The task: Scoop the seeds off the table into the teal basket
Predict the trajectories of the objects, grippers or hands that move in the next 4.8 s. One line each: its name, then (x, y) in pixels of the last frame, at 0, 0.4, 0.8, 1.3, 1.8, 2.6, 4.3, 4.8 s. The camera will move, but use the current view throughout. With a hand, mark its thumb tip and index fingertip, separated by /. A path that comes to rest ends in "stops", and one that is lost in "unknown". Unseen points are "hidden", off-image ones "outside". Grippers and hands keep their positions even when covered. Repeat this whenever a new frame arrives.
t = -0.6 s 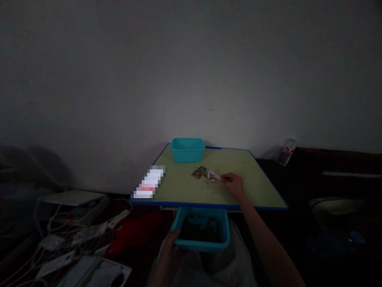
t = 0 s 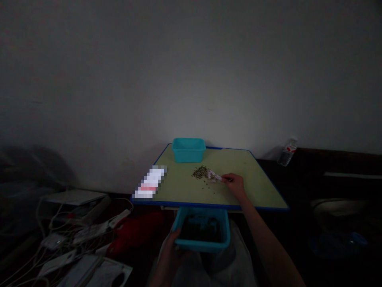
small clear plastic scoop with red handle: (214, 176) (216, 177) (214, 176) (213, 175) (211, 175) (225, 176) (220, 179) (218, 179)
right hand: (223, 179)/(221, 178) (225, 179)/(222, 178) (222, 179)/(220, 178) (221, 179)/(219, 178) (220, 179)/(216, 178) (233, 180)/(230, 179) (228, 182)/(225, 181) (226, 181)/(223, 181)

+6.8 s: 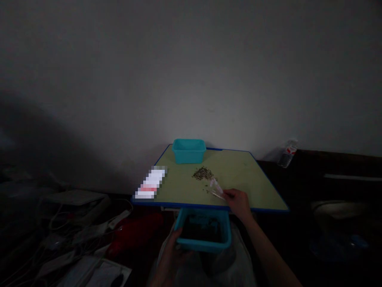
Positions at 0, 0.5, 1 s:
small clear plastic scoop with red handle: (217, 187) (208, 196) (216, 180)
right hand: (224, 194)/(221, 193) (217, 200)/(214, 199) (223, 186)/(221, 184)

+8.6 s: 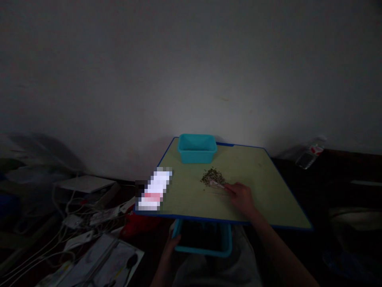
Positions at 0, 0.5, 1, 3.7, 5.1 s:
small clear plastic scoop with red handle: (217, 185) (215, 187) (214, 188) (225, 195) (232, 192)
right hand: (227, 189)/(222, 187) (227, 191)/(221, 190) (226, 191)/(220, 192) (234, 198)/(231, 203) (242, 192)/(237, 194)

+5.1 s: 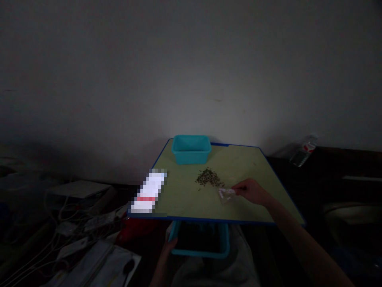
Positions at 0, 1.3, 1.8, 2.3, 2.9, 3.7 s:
small clear plastic scoop with red handle: (227, 192) (236, 186) (260, 203) (239, 180) (213, 176) (212, 179)
right hand: (236, 192)/(231, 193) (254, 196)/(242, 192) (273, 209)/(262, 206) (248, 186)/(242, 183) (222, 180)/(219, 177) (220, 184)/(216, 181)

